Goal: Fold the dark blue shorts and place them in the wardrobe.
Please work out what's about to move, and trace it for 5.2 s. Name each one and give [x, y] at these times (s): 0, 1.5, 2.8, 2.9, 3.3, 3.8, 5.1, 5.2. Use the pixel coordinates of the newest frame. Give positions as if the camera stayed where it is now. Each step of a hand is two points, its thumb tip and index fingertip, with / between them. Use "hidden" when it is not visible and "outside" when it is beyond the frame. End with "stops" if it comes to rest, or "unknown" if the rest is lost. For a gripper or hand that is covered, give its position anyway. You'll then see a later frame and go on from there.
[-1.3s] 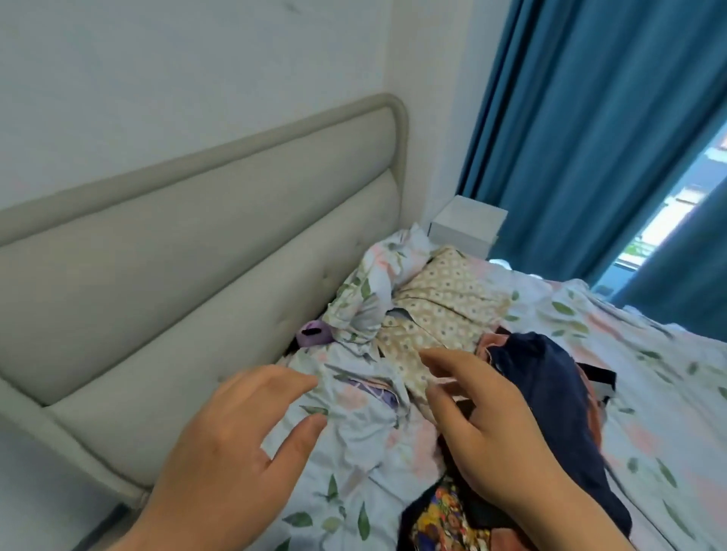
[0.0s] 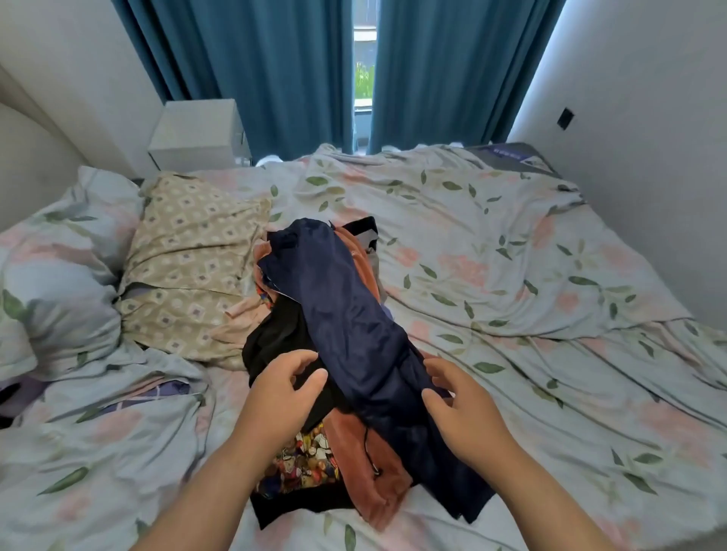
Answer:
navy track pants with white stripes: [363, 341] [374, 327] [370, 360] [367, 363] [359, 377] [372, 402] outside outside
left hand: [322, 371]/[319, 351] [380, 375]/[374, 352] [364, 323]/[367, 308] [370, 341]/[375, 324] [357, 410]/[369, 400] [359, 348]/[376, 352] [574, 429]/[568, 357] [646, 434]/[647, 376]
right hand: [425, 388]/[418, 360] [407, 327]/[391, 323] unknown

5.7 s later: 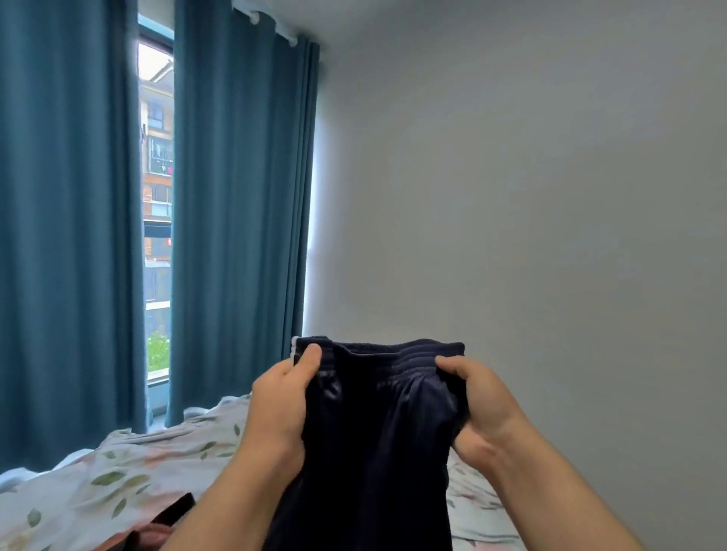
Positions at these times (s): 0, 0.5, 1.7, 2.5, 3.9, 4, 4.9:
navy track pants with white stripes: [373, 454] [375, 442] [346, 449] outside outside outside outside
left hand: [325, 348]/[332, 374] [362, 410]/[403, 340] [352, 377]/[340, 351] outside [462, 531]/[452, 519] [470, 543]/[459, 521] outside
right hand: [425, 367]/[406, 368] [394, 331]/[373, 339] [363, 362]/[365, 352] [448, 434]/[448, 443] [507, 490]/[513, 495] [504, 493]/[508, 494] outside

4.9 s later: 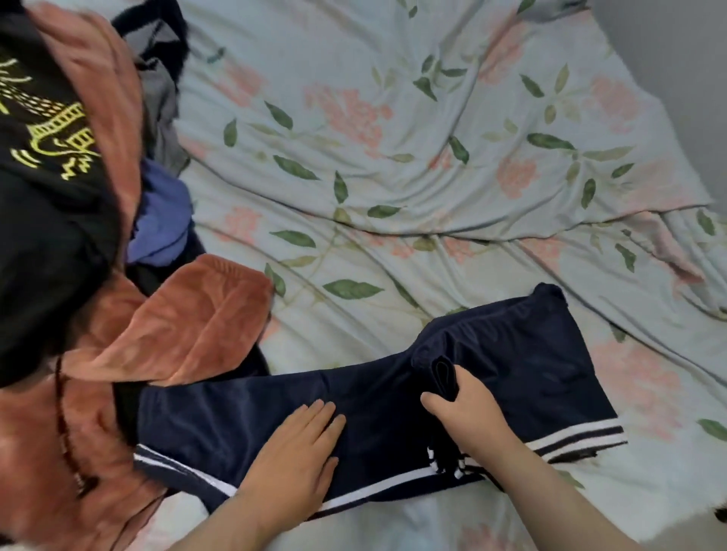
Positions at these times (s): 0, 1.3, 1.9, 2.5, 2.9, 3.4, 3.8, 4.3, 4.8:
navy track pants with white stripes: [392, 420] [378, 428] [381, 406] [327, 439] [277, 446] [232, 424] [254, 405] [206, 460] [222, 448]
left hand: [336, 468]/[337, 435] [245, 490]/[261, 449] [227, 475]/[210, 476] [104, 466]/[119, 491] outside outside/[209, 460] [56, 515]/[63, 485] outside/[44, 450] [76, 471]/[77, 453]
right hand: [425, 397]/[429, 393] [257, 428]/[251, 439] [305, 436]/[293, 435] [348, 426]/[333, 428] [357, 410]/[350, 410] [177, 446]/[223, 447] [194, 459]/[197, 432] outside/[16, 468] [389, 390]/[413, 410]

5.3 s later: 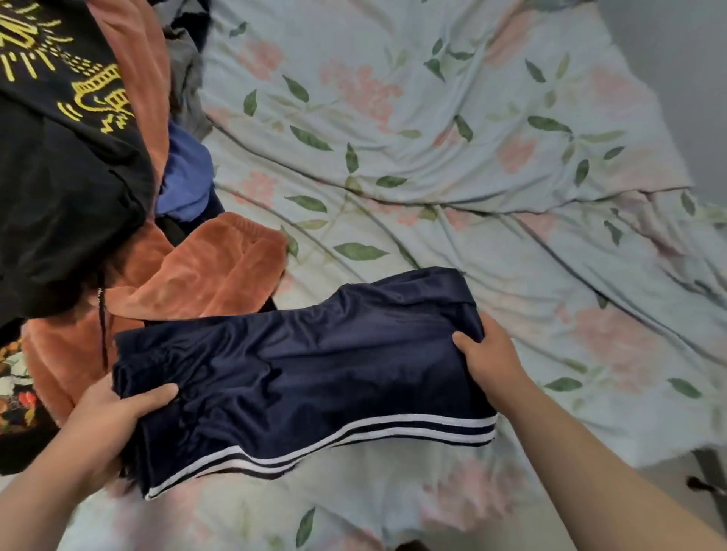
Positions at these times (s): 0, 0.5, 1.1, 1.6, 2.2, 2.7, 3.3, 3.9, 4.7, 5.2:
navy track pants with white stripes: [312, 375] [482, 326] [512, 318] [404, 325] [391, 324] [407, 332] [402, 343] [297, 381] hidden hidden
left hand: [175, 391]/[170, 362] [364, 301]/[337, 286] [523, 325]/[492, 280] [363, 304]/[372, 307] [343, 309]/[316, 309] [369, 307]/[347, 304] [361, 327]/[356, 318] [179, 367]/[232, 337] unknown
right hand: [457, 333]/[453, 315] [606, 317]/[608, 297] [601, 327]/[582, 275] [419, 314]/[412, 297] [438, 314]/[438, 313] [442, 326]/[433, 320] [440, 332]/[435, 319] [398, 320]/[365, 286] unknown

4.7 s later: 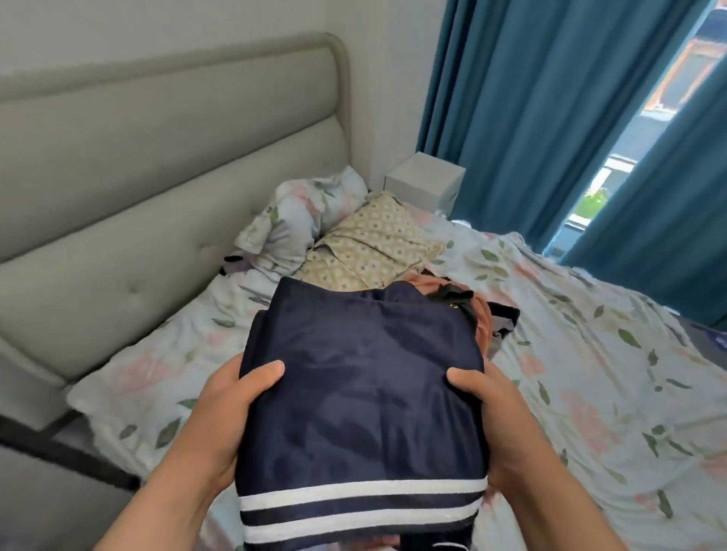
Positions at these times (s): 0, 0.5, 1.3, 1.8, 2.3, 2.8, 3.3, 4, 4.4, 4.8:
left hand: [284, 372]/[293, 354] outside unknown
right hand: [440, 379]/[433, 348] [170, 425]/[148, 365] unknown

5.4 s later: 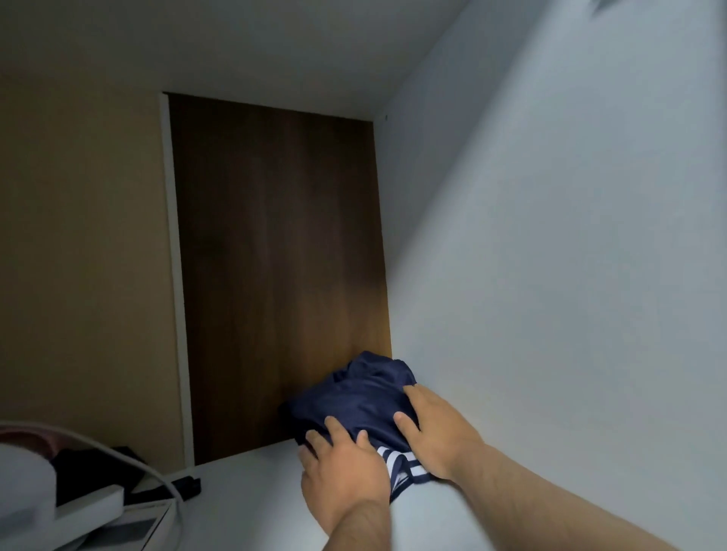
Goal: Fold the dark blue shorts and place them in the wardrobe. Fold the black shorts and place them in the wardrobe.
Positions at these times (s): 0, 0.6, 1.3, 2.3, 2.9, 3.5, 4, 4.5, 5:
navy track pants with white stripes: [358, 411] outside outside outside hidden hidden hidden hidden hidden
left hand: [356, 426]/[323, 412] [469, 525]/[458, 467] unknown
right hand: [397, 410]/[403, 383] [571, 535]/[565, 463] unknown

